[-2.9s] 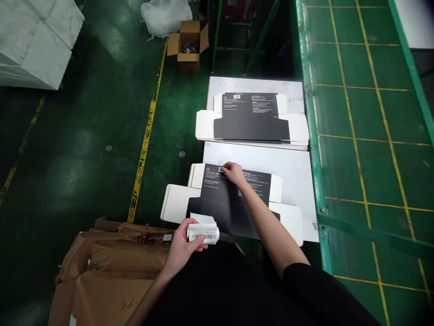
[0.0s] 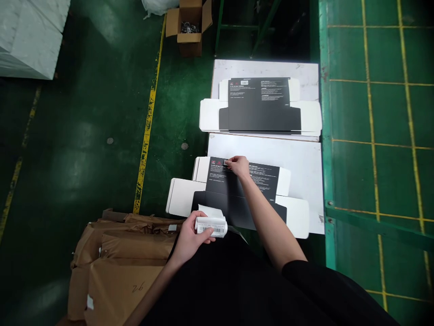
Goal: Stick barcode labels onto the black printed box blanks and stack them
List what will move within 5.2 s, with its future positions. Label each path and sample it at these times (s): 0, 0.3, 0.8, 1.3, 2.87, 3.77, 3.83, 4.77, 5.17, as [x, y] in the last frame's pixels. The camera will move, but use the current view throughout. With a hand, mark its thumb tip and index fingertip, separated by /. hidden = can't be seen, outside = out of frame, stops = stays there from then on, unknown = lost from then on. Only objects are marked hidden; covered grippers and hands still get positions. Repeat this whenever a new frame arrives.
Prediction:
roll of barcode labels: [211, 225] [210, 226] [210, 225] [210, 225] [211, 226] hidden hidden hidden [234, 216]
black printed box blank: [239, 195] [239, 195] [239, 195] [239, 195] [239, 195] [258, 144] [262, 131] [264, 108] [264, 108]
small white barcode label: [227, 163] [227, 163] [227, 163] [227, 163] hidden [246, 108] [248, 94] [246, 82] [246, 82]
right hand: [227, 162]/[227, 164] [227, 162]/[228, 164] [227, 163]/[228, 164] [227, 163]/[227, 164] [227, 160]/[227, 160] [246, 119]/[249, 106] [249, 106]/[252, 91] [256, 105]/[261, 97] [250, 228]/[244, 193]

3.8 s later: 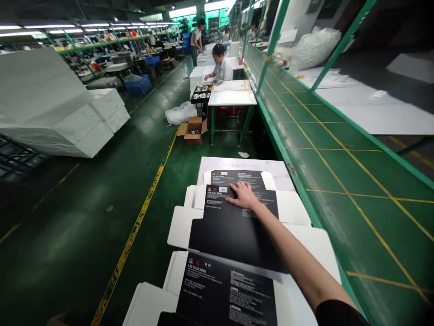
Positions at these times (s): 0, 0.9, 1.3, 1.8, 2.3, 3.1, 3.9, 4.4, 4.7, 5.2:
black printed box blank: [241, 225] [239, 198] stops
small white barcode label: [223, 189] [223, 178] stops
right hand: [227, 197]/[229, 184] [229, 201]/[235, 191] outside outside outside outside outside outside outside outside

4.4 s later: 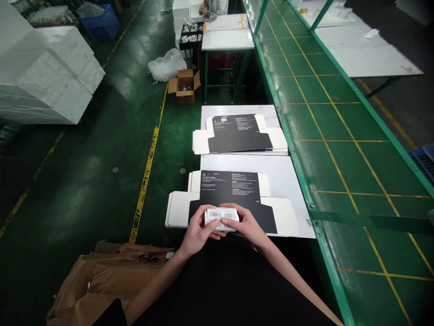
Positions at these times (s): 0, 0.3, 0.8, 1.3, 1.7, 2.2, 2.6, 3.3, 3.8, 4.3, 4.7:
roll of barcode labels: [221, 218] [217, 216] [217, 219] [215, 216] [215, 214] [212, 212] [212, 213] [202, 223] stops
small white barcode label: hidden hidden hidden hidden hidden [210, 210] [211, 210] [218, 176] stops
left hand: [219, 218]/[216, 210] [216, 216]/[211, 209] [216, 220]/[212, 211] [215, 218]/[211, 209] [215, 216]/[211, 207] [212, 214]/[209, 205] [212, 213]/[209, 205] [200, 219]/[196, 218] stops
right hand: [221, 220]/[219, 208] [224, 214]/[225, 202] [218, 215]/[215, 213] [219, 213]/[214, 211] [220, 210]/[215, 210] [218, 211]/[215, 212] [217, 213]/[213, 214] [215, 175]/[222, 176] stops

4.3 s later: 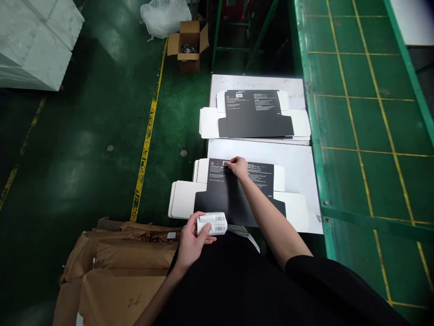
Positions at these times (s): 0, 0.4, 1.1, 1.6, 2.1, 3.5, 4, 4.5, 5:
roll of barcode labels: [212, 224] [211, 224] [212, 225] [212, 225] [211, 226] hidden hidden [250, 211] [246, 235]
black printed box blank: [239, 194] [239, 194] [239, 194] [239, 194] [239, 194] [256, 152] [254, 118] [251, 116] [251, 116]
small white barcode label: [227, 164] [226, 163] [226, 163] [226, 163] [226, 163] [239, 123] [239, 92] [236, 94] [236, 94]
right hand: [225, 163]/[230, 163] [225, 163]/[230, 163] [225, 162]/[230, 163] [225, 163]/[229, 163] [228, 162]/[238, 158] [249, 129]/[250, 122] [241, 128]/[242, 119] [247, 141]/[239, 137] [258, 229]/[247, 218]

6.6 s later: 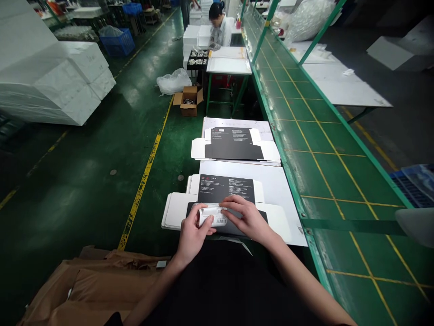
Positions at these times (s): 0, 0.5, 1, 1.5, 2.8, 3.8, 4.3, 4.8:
roll of barcode labels: [213, 216] [209, 213] [210, 212] [210, 212] [196, 223] stops
small white barcode label: hidden hidden [219, 207] [219, 208] [216, 180] stops
left hand: [213, 215]/[208, 207] [211, 210]/[205, 205] [210, 210]/[204, 204] [210, 210]/[204, 204] [196, 218]/[191, 219] stops
right hand: [224, 211]/[218, 209] [225, 211]/[218, 210] [222, 210]/[223, 199] [221, 209]/[222, 210] [213, 179]/[218, 181] stops

